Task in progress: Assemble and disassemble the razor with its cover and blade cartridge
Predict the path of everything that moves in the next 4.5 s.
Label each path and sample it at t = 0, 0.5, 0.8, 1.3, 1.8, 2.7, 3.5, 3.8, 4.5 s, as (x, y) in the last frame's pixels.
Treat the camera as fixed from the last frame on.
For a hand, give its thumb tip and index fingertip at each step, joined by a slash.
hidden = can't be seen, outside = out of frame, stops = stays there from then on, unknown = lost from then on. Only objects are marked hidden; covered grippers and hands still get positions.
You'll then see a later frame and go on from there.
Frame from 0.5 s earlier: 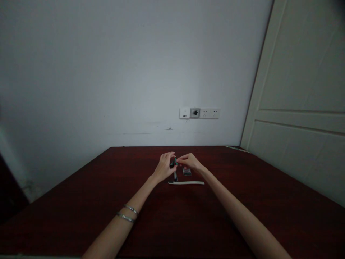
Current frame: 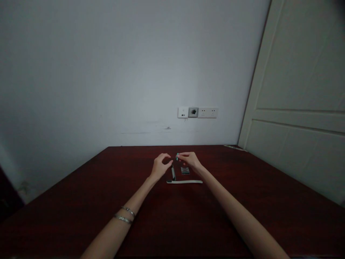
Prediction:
small green blade cartridge: (177, 157) (177, 156) (175, 159) (176, 162) (184, 164) (185, 169) (184, 170) (184, 170) hidden
left hand: (172, 161)/(172, 157) (175, 160)/(176, 161) (173, 162)/(175, 163) (173, 163)/(174, 166) (179, 172)/(182, 163) (181, 175)/(183, 163) (181, 174)/(182, 163) (181, 173)/(182, 162) (158, 149)/(157, 151)
right hand: (176, 156)/(177, 157) (177, 155)/(177, 155) (177, 156)/(177, 155) (179, 161)/(178, 162) (188, 164)/(187, 165) (188, 169)/(187, 170) (185, 168)/(184, 169) (185, 167)/(183, 168) (171, 171)/(173, 167)

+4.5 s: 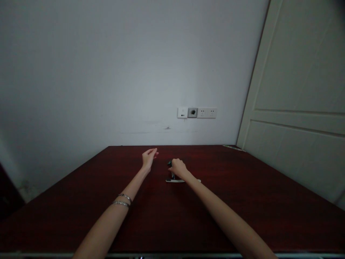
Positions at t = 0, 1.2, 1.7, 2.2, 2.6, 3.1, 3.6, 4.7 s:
black and silver razor: (172, 171) (219, 162) (220, 163) stops
clear blade cartridge case: hidden (181, 167) (182, 168) (182, 166) (190, 166) (202, 162) (230, 165) (229, 167)
left hand: (157, 148)/(157, 150) (183, 172)/(182, 163) (182, 173)/(182, 163) (182, 172)/(183, 162) (189, 173)/(191, 158) (194, 170)/(194, 160) (190, 179)/(190, 177) (175, 167)/(175, 167)
right hand: (170, 170)/(172, 166) (218, 164)/(219, 164) (221, 166)/(221, 166) (219, 163)/(220, 163) (198, 173)/(194, 163) (207, 167)/(203, 159) (236, 169)/(231, 163) (192, 181)/(190, 180)

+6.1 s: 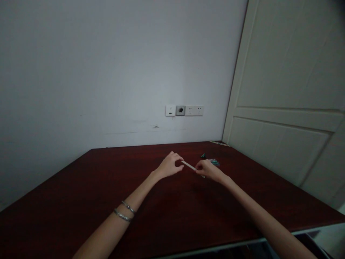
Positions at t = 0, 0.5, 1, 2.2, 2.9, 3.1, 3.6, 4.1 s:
white toothbrush: (190, 166) (223, 160) (222, 162) (223, 166) stops
left hand: (182, 166)/(183, 163) (162, 161)/(164, 160) (155, 163)/(157, 162) (160, 172)/(155, 165) stops
right hand: (197, 171)/(197, 173) (224, 164)/(226, 167) (223, 164)/(226, 167) (173, 169)/(175, 163) (173, 169)/(176, 162) (173, 169)/(176, 163) (175, 168)/(175, 164) (208, 157)/(206, 154)

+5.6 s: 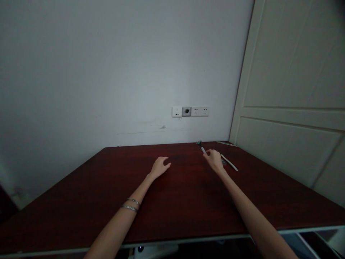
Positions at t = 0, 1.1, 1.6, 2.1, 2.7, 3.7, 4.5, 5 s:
black and silver razor: (203, 149) (170, 157) (160, 167) (161, 168) stops
white toothbrush: (229, 162) (229, 162) (229, 162) (228, 161) (228, 161) (181, 153) (173, 166) (172, 170)
left hand: (170, 163)/(169, 157) (171, 156)/(170, 161) (162, 167)/(160, 166) (163, 168)/(160, 168) (156, 154)/(156, 160) (180, 151)/(177, 158) (174, 162)/(170, 161) (173, 168)/(170, 165)
right hand: (204, 154)/(205, 154) (189, 156)/(191, 159) (228, 155)/(229, 158) (232, 164)/(234, 167) (232, 165)/(233, 166) (185, 159)/(185, 160) (175, 171)/(175, 169) (173, 175)/(172, 170)

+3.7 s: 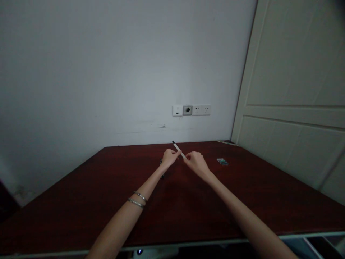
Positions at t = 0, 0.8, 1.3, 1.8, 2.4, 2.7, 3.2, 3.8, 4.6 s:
white toothbrush: (182, 153) (174, 166) (173, 171) stops
clear blade cartridge case: (222, 162) (222, 162) (222, 162) (222, 162) (222, 162) (222, 162) (224, 161) (203, 155) (180, 166)
left hand: (180, 151)/(178, 159) (174, 162)/(170, 161) (174, 169)/(171, 165) (173, 167)/(170, 165) (157, 155)/(157, 159) (156, 158)/(157, 162) (156, 161)/(157, 164) stops
right hand: (186, 159)/(186, 160) (175, 172)/(176, 169) (173, 176)/(173, 170) (170, 175)/(172, 172) (214, 158)/(216, 147) (224, 163)/(225, 152) (222, 164)/(223, 157) (201, 158)/(204, 148) (177, 170)/(180, 157)

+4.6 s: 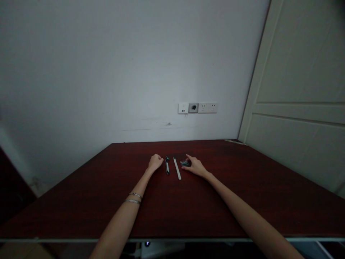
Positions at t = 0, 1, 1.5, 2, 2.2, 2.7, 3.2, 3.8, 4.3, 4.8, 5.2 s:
black and silver razor: (167, 166) (167, 166) (167, 166) (167, 166) (167, 166) (167, 166) (167, 166) (167, 166) (168, 166) (169, 155) (178, 153)
left hand: (163, 159)/(163, 162) (159, 158)/(156, 157) stops
right hand: (183, 168)/(185, 155) (200, 158)/(200, 155) (200, 159)/(200, 157) (201, 159)/(201, 157) (201, 159)/(200, 158) (201, 159)/(200, 158) (190, 161)/(189, 154) (188, 161)/(185, 156) (189, 162)/(185, 158) (184, 158)/(181, 155) (180, 152)/(176, 152)

